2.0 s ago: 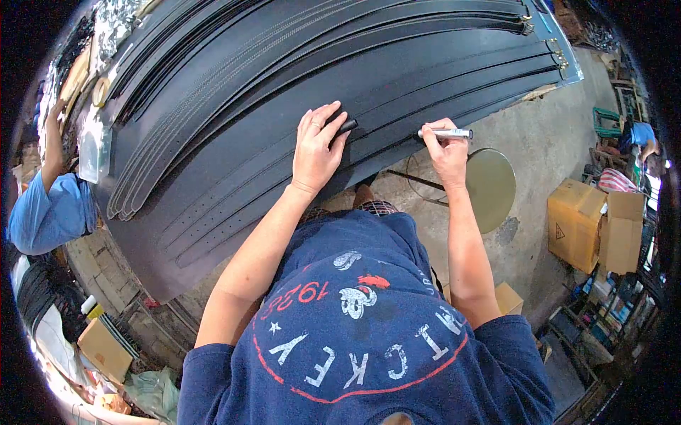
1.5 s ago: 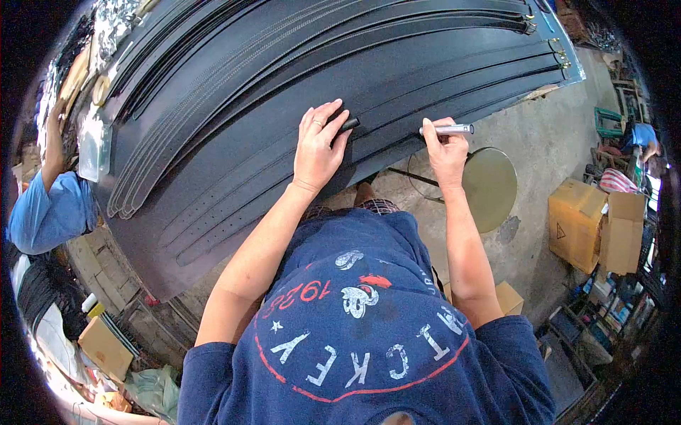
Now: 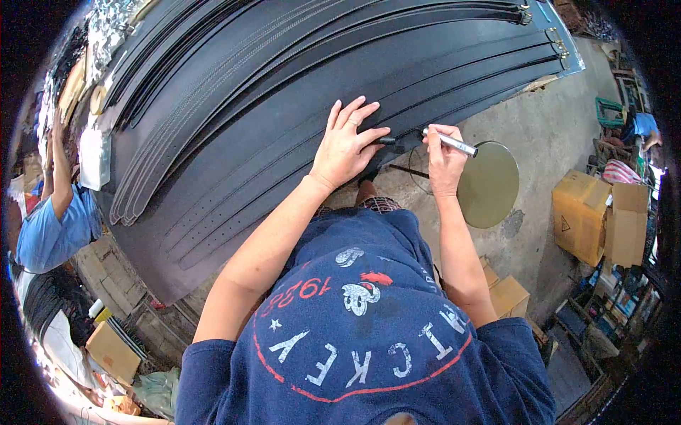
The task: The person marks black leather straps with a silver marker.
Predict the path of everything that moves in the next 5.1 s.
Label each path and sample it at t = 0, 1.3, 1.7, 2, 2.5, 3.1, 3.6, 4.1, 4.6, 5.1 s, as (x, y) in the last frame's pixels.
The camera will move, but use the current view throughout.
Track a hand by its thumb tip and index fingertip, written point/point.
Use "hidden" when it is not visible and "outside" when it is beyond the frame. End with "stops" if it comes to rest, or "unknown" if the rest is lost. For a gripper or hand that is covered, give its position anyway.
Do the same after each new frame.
silver marker: (449, 140) (470, 134) (475, 130) (474, 129) (473, 132) (468, 129) (452, 118) (446, 118) (442, 118) (435, 118)
right hand: (428, 129)/(430, 130) (453, 120)/(455, 119) (460, 115)/(461, 117) (457, 114)/(458, 116) (455, 119)/(455, 118) (448, 117)/(449, 118) (431, 109)/(433, 110) (424, 109)/(426, 108) (418, 110)/(419, 108) (411, 110)/(413, 108)

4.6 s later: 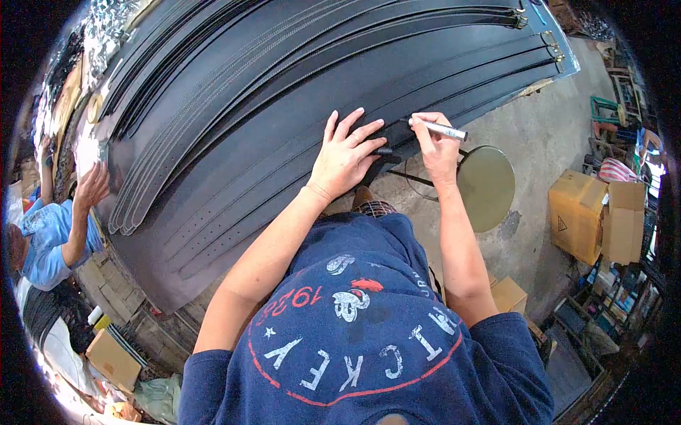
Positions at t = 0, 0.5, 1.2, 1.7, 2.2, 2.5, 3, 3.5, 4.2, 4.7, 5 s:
silver marker: (437, 127) (431, 128) (430, 124) (421, 128) (416, 104) (394, 94) (390, 92) (385, 88) (436, 95) (425, 99) (425, 97)
right hand: (414, 120)/(414, 118) (407, 120)/(409, 117) (406, 116)/(408, 117) (397, 120)/(400, 120) (391, 100)/(391, 97) (368, 94)/(370, 94) (364, 92)/(369, 93) (359, 91)/(366, 93) (413, 86)/(412, 91) (401, 93)/(404, 96) (400, 93)/(403, 96)

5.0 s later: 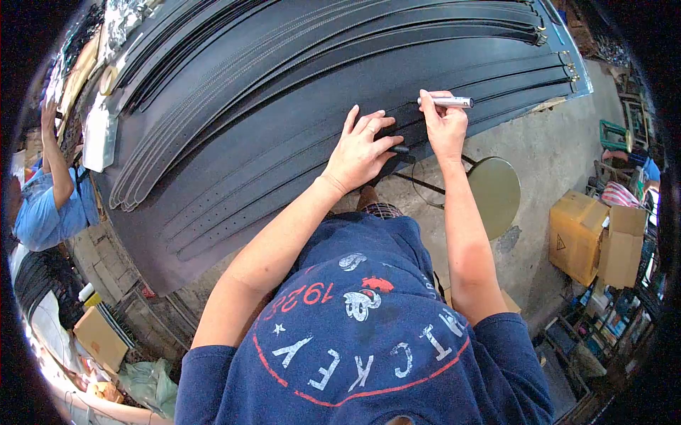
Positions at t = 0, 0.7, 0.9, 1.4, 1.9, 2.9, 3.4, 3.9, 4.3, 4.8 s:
silver marker: (445, 101) (441, 103) (442, 104) (435, 105) (435, 105) (430, 109) (421, 110) (469, 114) (482, 99) (476, 97)
black marker cap: (400, 149) (399, 148) (399, 148) (400, 149) (400, 149) (400, 148) (399, 149) (398, 149) (403, 116) (387, 110)
right hand: (421, 94)/(424, 98) (418, 96)/(421, 100) (418, 96)/(419, 99) (411, 98)/(413, 100) (413, 97)/(414, 101) (405, 104)/(407, 104) (397, 107)/(400, 106) (448, 103)/(452, 99) (462, 91)/(466, 93) (456, 92)/(460, 94)

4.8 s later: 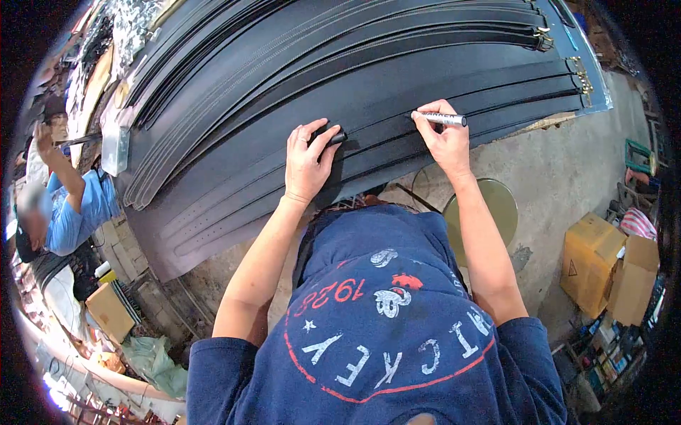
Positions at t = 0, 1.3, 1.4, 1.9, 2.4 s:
silver marker: (439, 118) (440, 120) (439, 120) (469, 117) (466, 112)
right hand: (414, 114)/(420, 115) (417, 117)/(420, 113) (415, 117)/(419, 114) (442, 109)/(448, 107) (444, 103)/(449, 102)

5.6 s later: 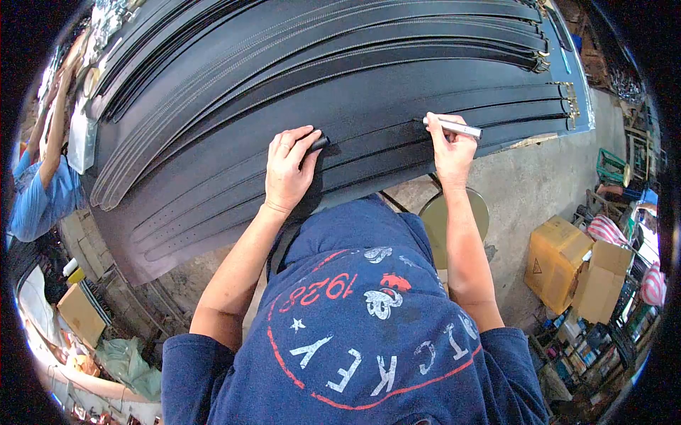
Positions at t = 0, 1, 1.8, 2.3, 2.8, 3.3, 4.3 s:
silver marker: (450, 125) (446, 131) (443, 131) (440, 131) (437, 130) (428, 117) (491, 118)
right hand: (428, 117)/(431, 119) (423, 121)/(428, 120) (418, 120)/(422, 121) (418, 123)/(421, 121) (413, 123)/(419, 123) (402, 110)/(407, 109) (477, 103)/(476, 104)

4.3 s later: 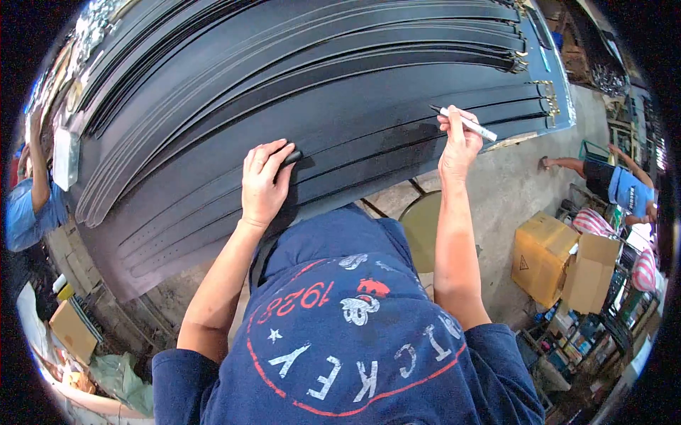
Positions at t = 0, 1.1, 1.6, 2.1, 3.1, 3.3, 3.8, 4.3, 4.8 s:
silver marker: (466, 122) (424, 114) (474, 117) (482, 125) (481, 125) (480, 124) (480, 126) (485, 126) (492, 127)
right hand: (451, 108)/(451, 108) (399, 108)/(402, 110) (454, 104)/(454, 105) (465, 110)/(467, 114) (465, 112)/(466, 114) (464, 111)/(466, 114) (464, 112)/(466, 115) (468, 112)/(469, 114) (479, 110)/(481, 113)

